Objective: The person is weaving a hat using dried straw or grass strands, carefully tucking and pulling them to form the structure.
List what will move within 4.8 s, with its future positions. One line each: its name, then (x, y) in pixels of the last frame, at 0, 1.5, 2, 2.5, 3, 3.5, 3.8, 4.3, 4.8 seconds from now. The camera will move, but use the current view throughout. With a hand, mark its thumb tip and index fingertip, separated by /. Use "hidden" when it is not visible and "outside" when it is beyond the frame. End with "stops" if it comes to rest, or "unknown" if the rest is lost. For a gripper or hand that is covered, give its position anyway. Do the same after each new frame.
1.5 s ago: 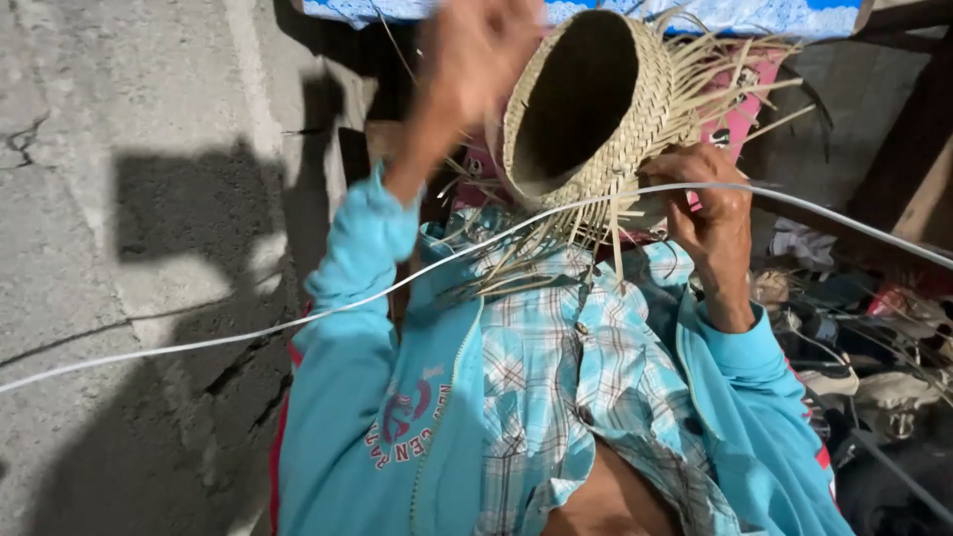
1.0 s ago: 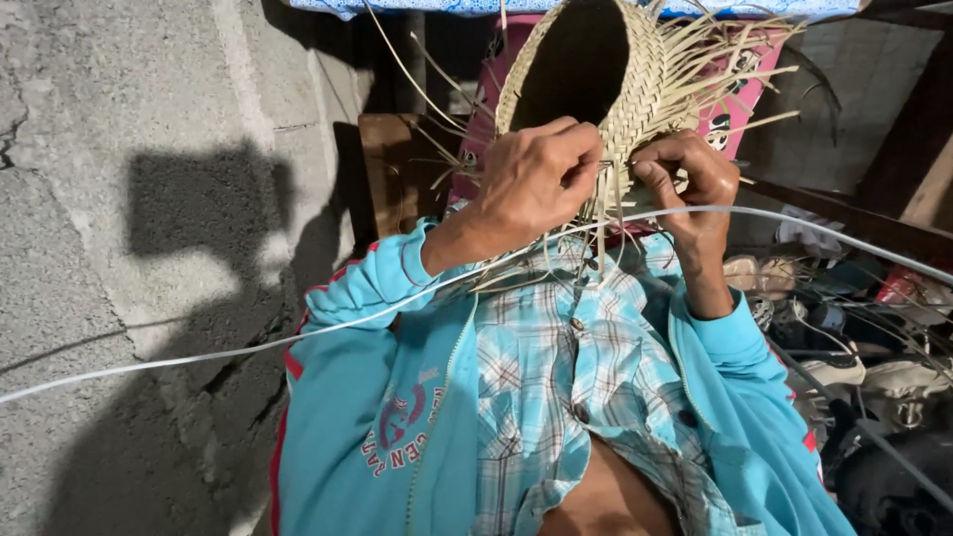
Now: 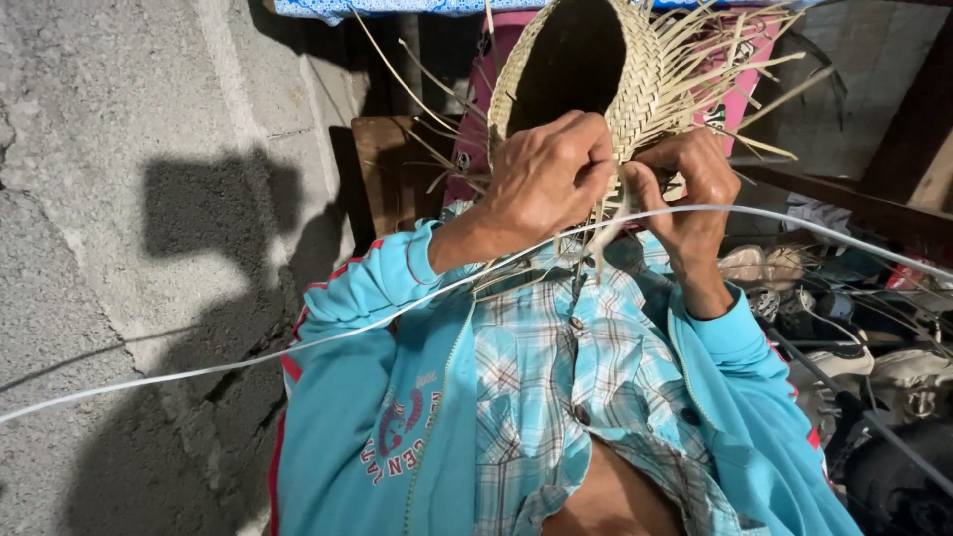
partly woven straw hat: (596, 82) (598, 90) (603, 91) (596, 99) (597, 103) (596, 105) (598, 99) (600, 100) (589, 96)
thin metal weaving tool: hidden hidden hidden (785, 180) (786, 166) (761, 154) (732, 144) hidden hidden
left hand: (606, 158)/(595, 162) (625, 165)/(592, 168) (615, 166)/(579, 166) (599, 179)/(587, 179) (605, 182)/(584, 178) (605, 186)/(589, 181) (619, 180)/(615, 134) (568, 43)/(582, 44) (532, 70)/(543, 12)
right hand: (625, 158)/(636, 161) (831, 124)/(844, 168) unknown

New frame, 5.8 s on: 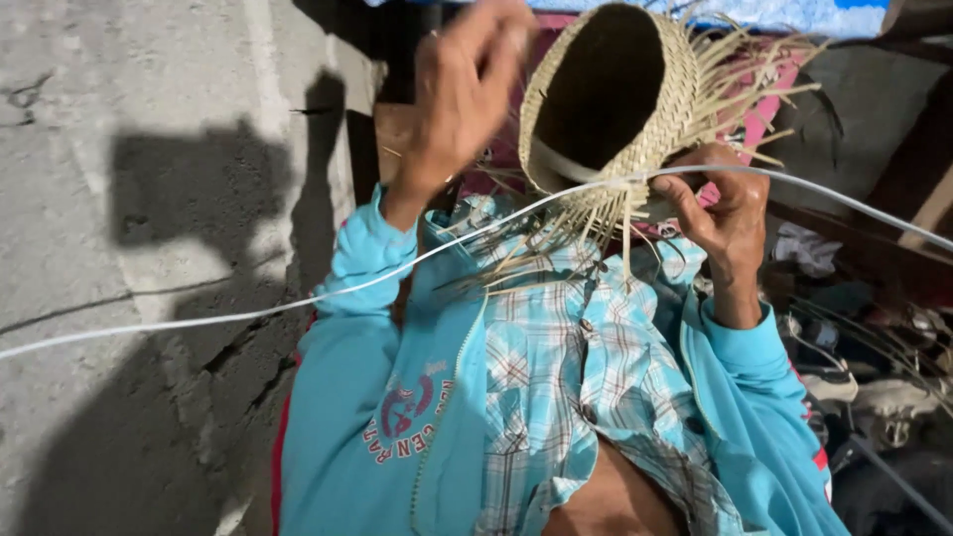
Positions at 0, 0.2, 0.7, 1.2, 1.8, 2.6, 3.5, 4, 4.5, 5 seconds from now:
left hand: (535, 49)/(510, 49) (602, 167)/(604, 174) (617, 166)/(621, 172) (626, 170)/(623, 173) (641, 162)/(628, 166) (645, 155)/(604, 164) (637, 164)/(608, 168) (629, 175)/(599, 171) (632, 175)/(609, 177) (634, 178)/(613, 179)
right hand: (654, 177)/(660, 190) (653, 171)/(661, 175) (651, 157)/(659, 168) (653, 156)/(662, 170) (649, 168)/(665, 174) (789, 168)/(809, 206) unknown

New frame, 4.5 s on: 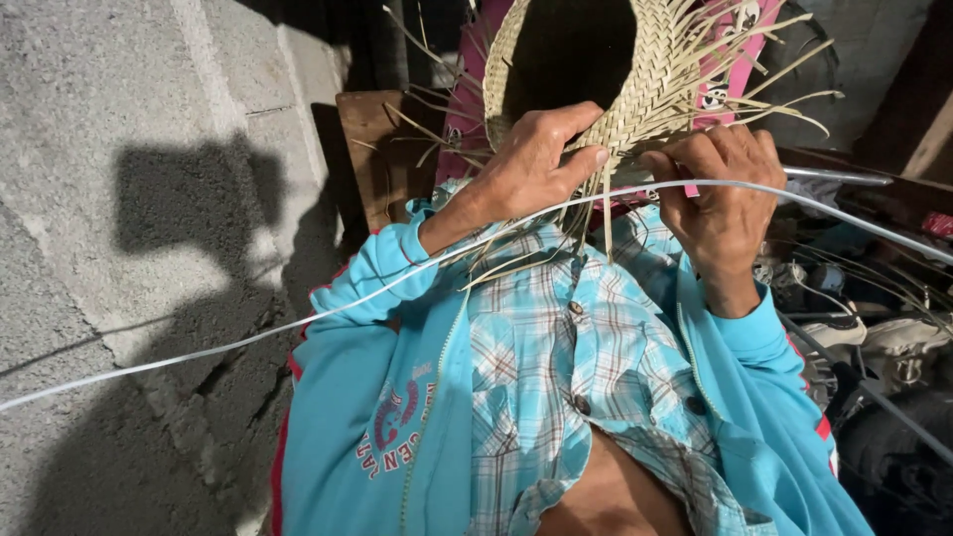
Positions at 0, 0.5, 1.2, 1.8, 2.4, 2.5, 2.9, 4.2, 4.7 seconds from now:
left hand: (606, 148)/(581, 153) (608, 150)/(586, 154) (621, 147)/(643, 127) (601, 158)/(621, 151) (628, 151)/(628, 150) (635, 157)/(629, 159) (609, 143)/(619, 138) (592, 135)/(593, 142) (606, 142)/(609, 135)
right hand: (641, 150)/(667, 160) (643, 152)/(679, 168) (626, 137)/(645, 135) (630, 137)/(650, 140) (633, 141)/(645, 146) (638, 139)/(653, 148) (616, 137)/(640, 140) (619, 130)/(638, 138) (615, 130)/(631, 136)

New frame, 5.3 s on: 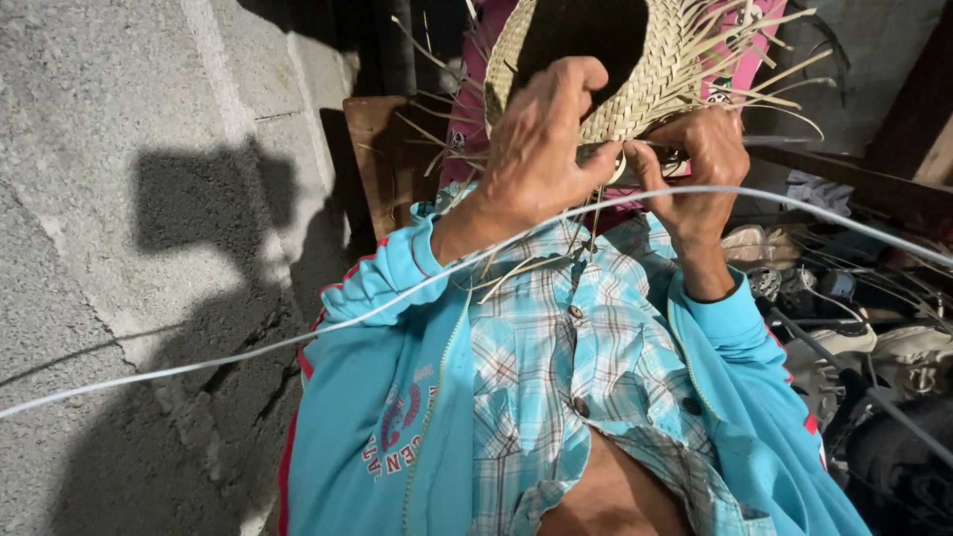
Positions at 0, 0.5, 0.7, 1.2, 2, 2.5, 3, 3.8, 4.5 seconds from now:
thin metal weaving tool: (742, 141) (743, 148) (749, 151) (767, 160) (775, 171) (780, 178) (761, 163) hidden hidden
left hand: (615, 140)/(604, 98) (613, 145)/(593, 142) (613, 144)/(593, 142) (645, 140)/(604, 144) (629, 144)/(598, 144) (611, 144)/(586, 144) (608, 151)/(590, 150) (612, 126)/(631, 130) (581, 71)/(593, 52)
right hand: (627, 142)/(656, 151) (640, 149)/(663, 150) (642, 150)/(654, 155) (652, 151)/(674, 159) (729, 138)/(753, 156) (662, 150)/(672, 163) (653, 152)/(651, 162) (640, 136)/(648, 138) (628, 137)/(636, 132)

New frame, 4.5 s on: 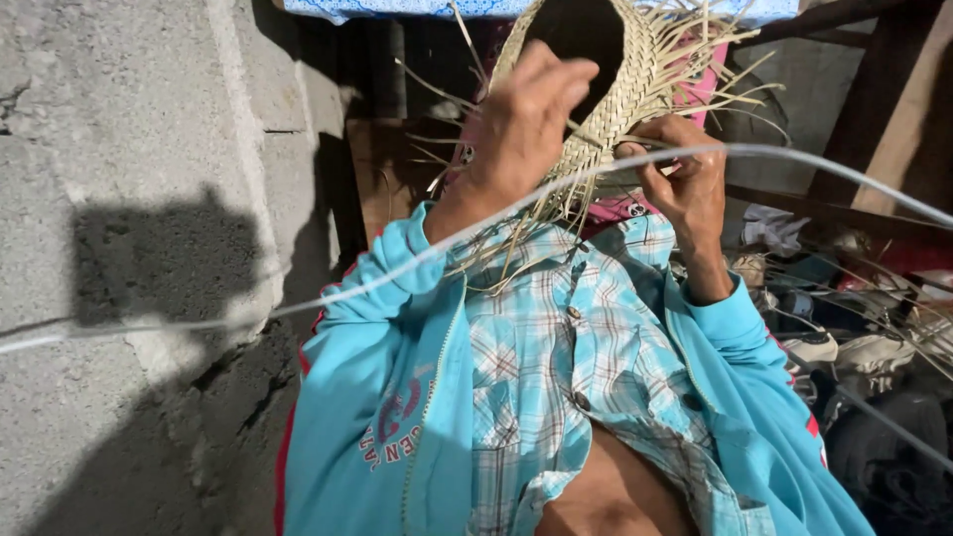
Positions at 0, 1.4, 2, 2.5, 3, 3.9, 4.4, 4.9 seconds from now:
left hand: (583, 86)/(593, 71) (613, 139)/(609, 132) (606, 140)/(606, 135) (616, 141)/(617, 125) (606, 148)/(618, 134) (622, 150)/(629, 126) (611, 152)/(616, 127) (614, 146)/(622, 123)

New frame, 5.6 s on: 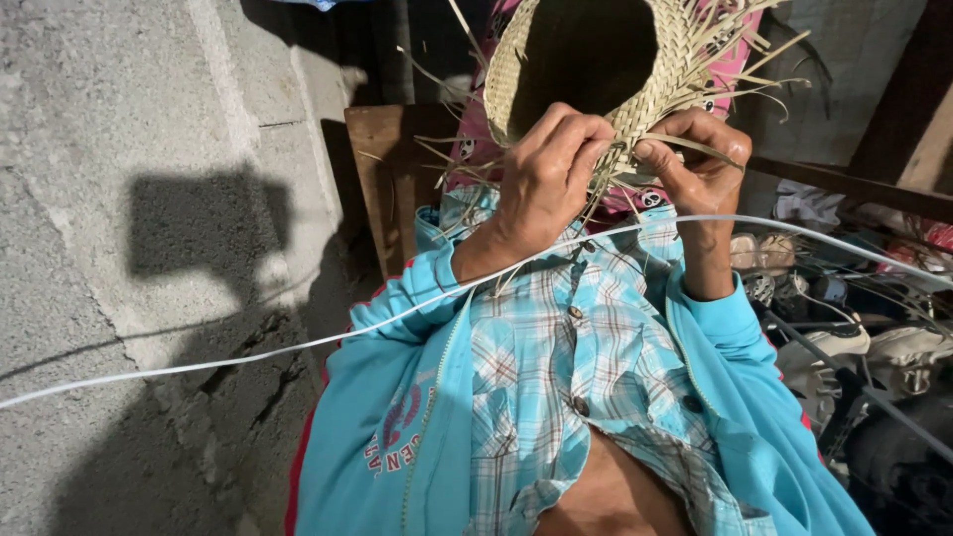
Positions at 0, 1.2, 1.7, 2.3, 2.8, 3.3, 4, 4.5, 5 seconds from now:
thin metal weaving tool: hidden hidden hidden hidden (799, 178) (787, 163) (745, 135) hidden hidden
left hand: (600, 139)/(609, 132) (626, 143)/(638, 127) (626, 133)/(619, 127) (627, 142)/(602, 141) (639, 119)/(612, 138) (622, 134)/(601, 140) (617, 161)/(633, 83) (611, 159)/(635, 80) (628, 104)/(628, 97)
right hand: (625, 136)/(639, 145) (632, 135)/(645, 141) (668, 138)/(696, 146) (736, 128)/(751, 156) (670, 149)/(691, 160) (650, 141)/(673, 157) (641, 134)/(656, 147) stops

